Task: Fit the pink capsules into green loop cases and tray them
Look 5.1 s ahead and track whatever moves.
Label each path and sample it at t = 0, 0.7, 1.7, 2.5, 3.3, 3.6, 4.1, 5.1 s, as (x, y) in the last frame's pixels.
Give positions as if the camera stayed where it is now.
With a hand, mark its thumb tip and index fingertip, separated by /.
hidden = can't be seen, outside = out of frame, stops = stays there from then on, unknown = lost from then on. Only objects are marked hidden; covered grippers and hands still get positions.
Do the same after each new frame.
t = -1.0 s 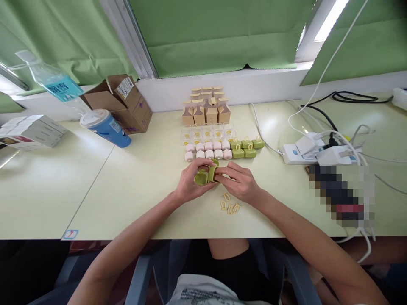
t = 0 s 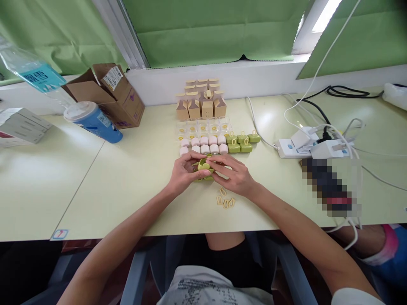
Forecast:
green silicone case: (204, 167) (209, 169) (213, 160) (209, 161) (212, 164) stops
left hand: (211, 174)/(205, 159) (211, 179)/(209, 161) (209, 167)/(210, 156) (211, 172)/(208, 154) (214, 174)/(211, 157) (213, 175)/(208, 161) (214, 173)/(210, 168) (213, 182)/(210, 158)
right hand: (213, 170)/(205, 162) (216, 173)/(208, 166) (212, 168)/(211, 156) (213, 166)/(208, 169) (216, 167)/(210, 166) (214, 166)/(208, 169) (216, 165)/(210, 171) (209, 167)/(213, 173)

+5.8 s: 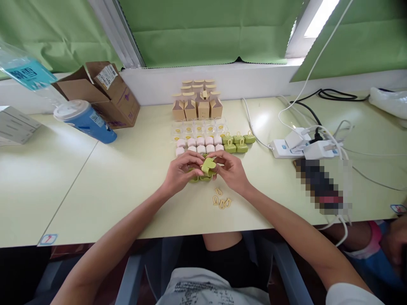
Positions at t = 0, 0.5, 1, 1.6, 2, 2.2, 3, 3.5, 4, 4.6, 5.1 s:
green silicone case: (209, 166) (209, 166) (215, 165) (260, 137) (256, 149) stops
green silicone case: (195, 178) (195, 178) (195, 178) (195, 178) (195, 178) (195, 178) (190, 178) (197, 159) (205, 171) (202, 172) (202, 173)
small yellow loop: hidden hidden hidden hidden hidden hidden (220, 192) (216, 159) (212, 165) (210, 164) hidden
left hand: (207, 175)/(204, 167) (204, 167)/(203, 167) (205, 168)/(203, 168) (191, 153)/(191, 154) (192, 154)/(192, 154) (193, 154)/(193, 155) (195, 190)/(188, 182) (201, 164)/(199, 161) (209, 179)/(210, 161) (209, 179)/(211, 161) (210, 181)/(208, 158)
right hand: (209, 167)/(207, 161) (210, 163)/(206, 157) (204, 173)/(205, 161) (248, 139)/(257, 131) (248, 149)/(257, 146) (246, 150)/(258, 145) (221, 194)/(224, 190) (218, 165)/(216, 158) (210, 171)/(206, 173) (210, 174)/(207, 177) (213, 171)/(207, 179)

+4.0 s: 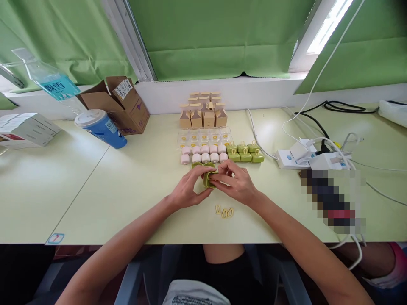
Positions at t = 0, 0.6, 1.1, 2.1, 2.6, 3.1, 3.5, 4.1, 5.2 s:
green silicone case: (209, 179) (207, 180) (206, 180) (205, 175) (207, 176) (210, 170) (213, 174) (218, 172) (235, 166)
small yellow loop: (216, 172) (212, 171) hidden hidden hidden hidden (208, 174) (210, 172) (235, 162)
left hand: (212, 186)/(214, 168) (212, 187)/(214, 169) (213, 189)/(212, 165) (210, 185)/(206, 165) (210, 185)/(210, 168) (208, 176)/(202, 163) (208, 174)/(204, 169) (209, 174)/(206, 171) (210, 187)/(213, 189)
right hand: (214, 178)/(209, 180) (213, 181)/(211, 184) (216, 179)/(210, 186) (213, 183)/(205, 173) (213, 182)/(208, 180) (210, 180)/(212, 171) (208, 181)/(206, 172) (210, 180)/(215, 174) (232, 170)/(235, 165)

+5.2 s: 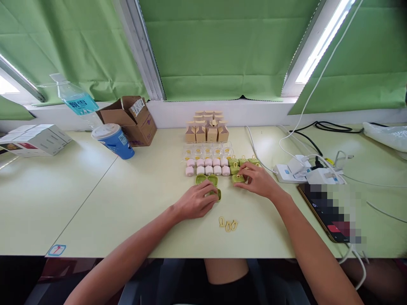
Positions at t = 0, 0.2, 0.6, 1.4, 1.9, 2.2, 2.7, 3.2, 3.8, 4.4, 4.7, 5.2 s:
green silicone case: (216, 194) (216, 196) (211, 192) (211, 191) (209, 191) (210, 189) (213, 188) (214, 189) (212, 192) (214, 184) (215, 186) (216, 188)
small yellow loop: hidden hidden (229, 226) (227, 197) (219, 190) (214, 187) (218, 183) hidden hidden hidden hidden hidden
left hand: (215, 199)/(218, 201) (216, 200)/(216, 197) (213, 199)/(209, 199) (215, 198)/(210, 195) (217, 198)/(216, 181) (219, 199)/(215, 178) (217, 197)/(214, 173) (217, 198)/(214, 173) (219, 203)/(212, 175) (212, 189)/(208, 174) (212, 189)/(208, 181) (212, 190)/(209, 182)
right hand: (234, 183)/(238, 178) (234, 181)/(236, 174) (233, 240)/(228, 223) (227, 201)/(224, 198) (217, 192)/(218, 189) (215, 191)/(213, 191) (221, 188)/(215, 191) (220, 188)/(214, 195) (217, 193)/(215, 199) (219, 192)/(213, 185) (218, 192)/(211, 186) (219, 193)/(215, 192)

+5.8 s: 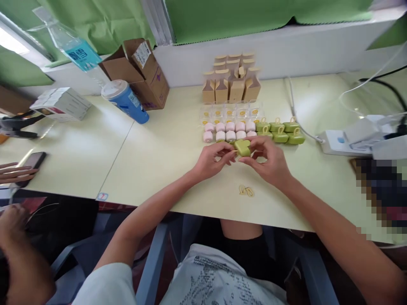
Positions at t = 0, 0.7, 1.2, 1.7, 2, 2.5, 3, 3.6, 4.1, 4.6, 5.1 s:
green silicone case: (242, 148) (247, 150) (296, 136) (281, 149) stops
green silicone case: (234, 145) (234, 145) (234, 145) (234, 145) (234, 145) (232, 148) (231, 148) (234, 156) (235, 161) (235, 161) (236, 154)
small yellow loop: (235, 153) (237, 153) (284, 135) (283, 144) stops
small yellow loop: hidden hidden (248, 192) (248, 192) (248, 192) (245, 187) (248, 181) (239, 161) hidden hidden hidden
left hand: (238, 154)/(233, 156) (236, 152)/(231, 157) (230, 152)/(231, 154) (230, 154)/(233, 155) (230, 153)/(233, 154) (230, 155)/(231, 152) (231, 157)/(233, 156) (237, 165)/(241, 145) (240, 171)/(241, 146) (240, 172)/(236, 145) (233, 151)/(226, 141)
right hand: (236, 162)/(244, 147) (237, 160)/(241, 145) (286, 144)/(290, 130) (282, 154)/(285, 149) (278, 150)/(286, 143) (244, 196)/(239, 191) (251, 181)/(242, 184) (240, 161)/(239, 164) (241, 163)/(235, 169) (238, 164)/(233, 170) (242, 157)/(234, 148)

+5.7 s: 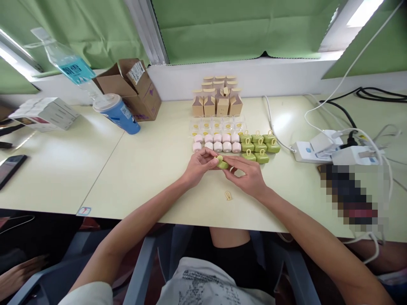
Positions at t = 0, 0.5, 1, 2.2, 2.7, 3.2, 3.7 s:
green silicone case: (223, 163) (224, 163) (227, 155) (241, 157) (287, 158) (277, 158) (273, 157)
small yellow loop: hidden hidden (219, 158) (230, 157) (281, 154) (277, 155) (275, 150)
left hand: (219, 159)/(215, 157) (220, 161)/(217, 159) (222, 161)/(215, 153) (219, 162)/(219, 165) (216, 161)/(217, 163) (214, 161)/(216, 164) (214, 160)/(209, 161)
right hand: (226, 167)/(218, 159) (227, 169)/(220, 163) (227, 164)/(228, 155) (232, 162)/(238, 147) (279, 161)/(286, 152) (273, 158)/(282, 154) (224, 202)/(223, 201)

